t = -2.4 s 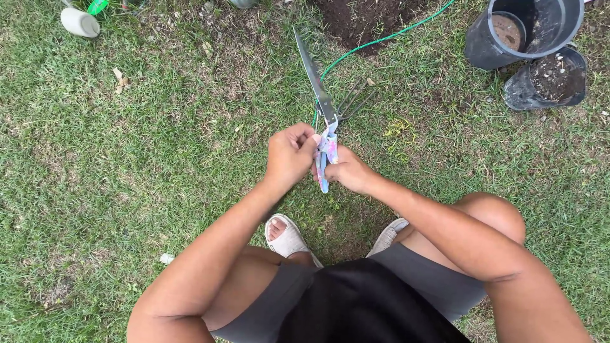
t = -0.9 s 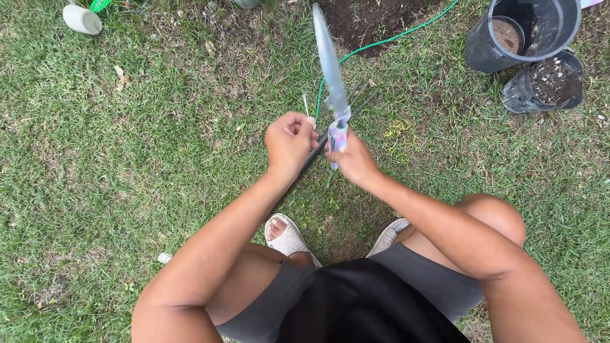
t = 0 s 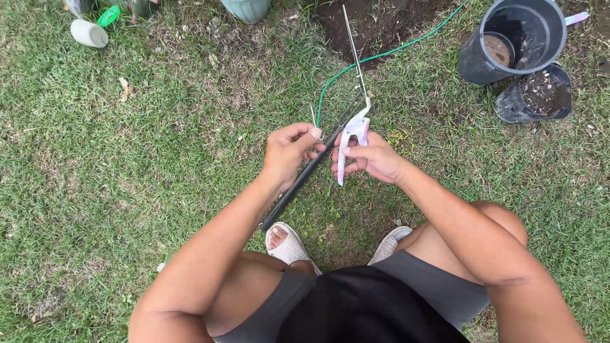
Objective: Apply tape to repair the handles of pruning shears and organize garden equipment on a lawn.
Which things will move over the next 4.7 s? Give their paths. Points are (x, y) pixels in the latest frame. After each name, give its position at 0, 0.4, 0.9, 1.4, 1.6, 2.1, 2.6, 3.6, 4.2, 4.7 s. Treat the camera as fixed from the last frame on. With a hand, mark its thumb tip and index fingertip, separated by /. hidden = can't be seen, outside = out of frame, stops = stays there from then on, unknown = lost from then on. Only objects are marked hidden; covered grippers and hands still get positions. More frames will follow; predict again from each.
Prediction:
grass shears with pastel floral handles: (364, 110) (359, 113) (347, 123) (340, 131) (340, 130) (351, 120) (347, 123) (342, 122) (341, 125) (336, 125)
small bent metal wire piece: (314, 118) (318, 124) (330, 140) (327, 141) (330, 142) (330, 137) (329, 133) (333, 131) (329, 130) (326, 127)
left hand: (316, 132)/(320, 132) (319, 133)/(319, 130) (316, 150)/(322, 136) (330, 145)/(324, 117) (334, 149)/(334, 145) (330, 138)/(330, 136) (330, 128)/(327, 133) (338, 135)/(333, 133) (333, 138)/(332, 135) (330, 135)/(330, 132)
right hand: (345, 149)/(336, 143) (343, 156)/(335, 148) (350, 142)/(334, 160) (334, 163)/(325, 173) (335, 165)/(325, 173) (330, 161)/(322, 153) (335, 164)/(326, 151) (335, 166)/(327, 156) (333, 169)/(325, 156) (329, 171)/(325, 159)

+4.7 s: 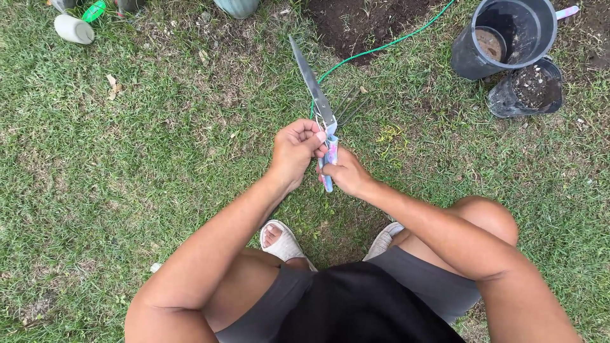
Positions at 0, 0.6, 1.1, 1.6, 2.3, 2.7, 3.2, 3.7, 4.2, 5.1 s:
left hand: (325, 134)/(324, 131) (324, 135)/(324, 134) (323, 134)/(323, 136) (324, 134)/(324, 134) (324, 135)/(324, 131) (333, 144)/(341, 136) (332, 148)/(339, 144) (335, 144)/(344, 137) (336, 147)/(343, 141) (336, 137)/(342, 133)
right hand: (324, 170)/(320, 159) (320, 161)/(317, 161) (324, 168)/(318, 162) (323, 171)/(316, 162) (324, 173)/(321, 167) (331, 171)/(328, 168) (330, 176)/(329, 179) (332, 172)/(333, 176) (325, 179)/(323, 180) (322, 165)/(323, 169)

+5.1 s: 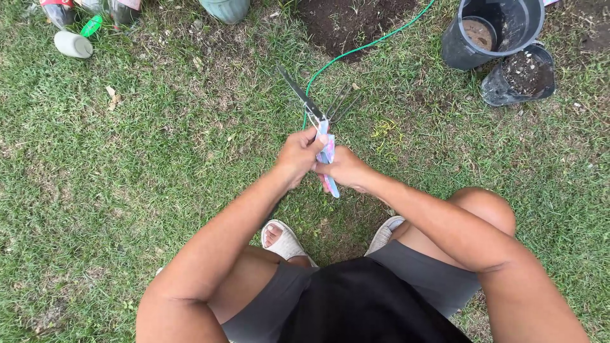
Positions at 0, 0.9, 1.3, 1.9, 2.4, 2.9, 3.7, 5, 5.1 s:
grass shears with pastel floral handles: (322, 126) (322, 123) (335, 115) (386, 94) (381, 98) (372, 104) (377, 92) (381, 89) (376, 90)
small bent metal wire piece: (313, 121) (312, 120) (321, 119) (368, 102) (370, 94) (350, 101) (350, 89) (349, 91) (349, 94)
left hand: (326, 137)/(332, 133) (327, 137)/(331, 139) (321, 129)/(324, 121) (369, 103)/(370, 102) (367, 108)/(367, 108) (340, 108)/(341, 106) (343, 93)/(343, 87) (345, 98)/(347, 86) (348, 99)/(350, 88)
right hand: (313, 166)/(314, 169) (314, 168)/(315, 167) (320, 164)/(322, 160) (355, 138)/(355, 126) (354, 137)/(358, 134) (353, 143)/(355, 144) (359, 133)/(350, 128) stops

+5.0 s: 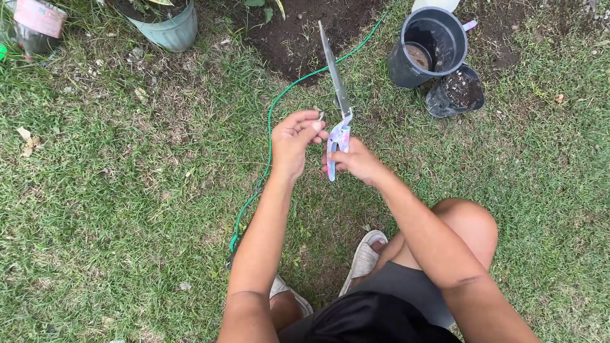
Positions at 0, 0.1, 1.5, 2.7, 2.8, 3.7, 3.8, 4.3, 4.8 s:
grass shears with pastel floral handles: (346, 114) (341, 116) (329, 110) (327, 111) (327, 111) (330, 117) (330, 119) (325, 124) (318, 126)
small bent metal wire piece: (320, 118) (319, 120) (320, 117) (318, 120) (317, 120) (324, 122) (322, 124) (316, 126) (309, 126)
left hand: (318, 125)/(317, 113) (319, 126)/(318, 115) (321, 124)/(320, 119) (321, 127)/(317, 121) (321, 127)/(318, 121) (327, 133)/(329, 138) (325, 136)/(328, 138) (317, 137)/(319, 142) (313, 136)/(315, 141)
right hand: (330, 155)/(324, 148) (328, 157)/(323, 149) (334, 151)/(334, 137) (333, 151)/(332, 137) (333, 152)/(332, 137) (325, 160)/(319, 154) (324, 162)/(317, 156) (322, 163)/(314, 159) (316, 164)/(312, 164)

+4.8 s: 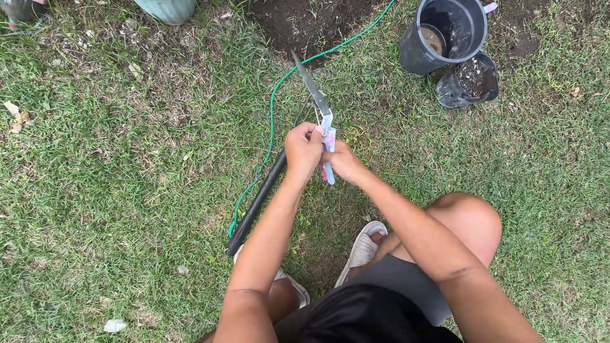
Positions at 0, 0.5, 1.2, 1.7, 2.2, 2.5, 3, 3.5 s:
grass shears with pastel floral handles: (326, 116) (326, 116) (313, 132) (308, 143) (309, 138) stops
small bent metal wire piece: (317, 117) (318, 118) (307, 133) (302, 141) (303, 138) (301, 138) (299, 136) (299, 133)
left hand: (321, 128)/(323, 133) (321, 128)/(323, 132) (312, 142)/(319, 145) (308, 149)/(314, 154) (307, 145)/(313, 147) (305, 144)/(311, 144) (304, 142)/(312, 145) (303, 141)/(303, 144)
right hand: (322, 156)/(317, 156) (322, 159)/(317, 157) (312, 171)/(310, 169) (305, 175)/(306, 176) (305, 171)/(303, 171) (305, 170)/(303, 169) (302, 169)/(303, 170) (302, 166)/(300, 163)

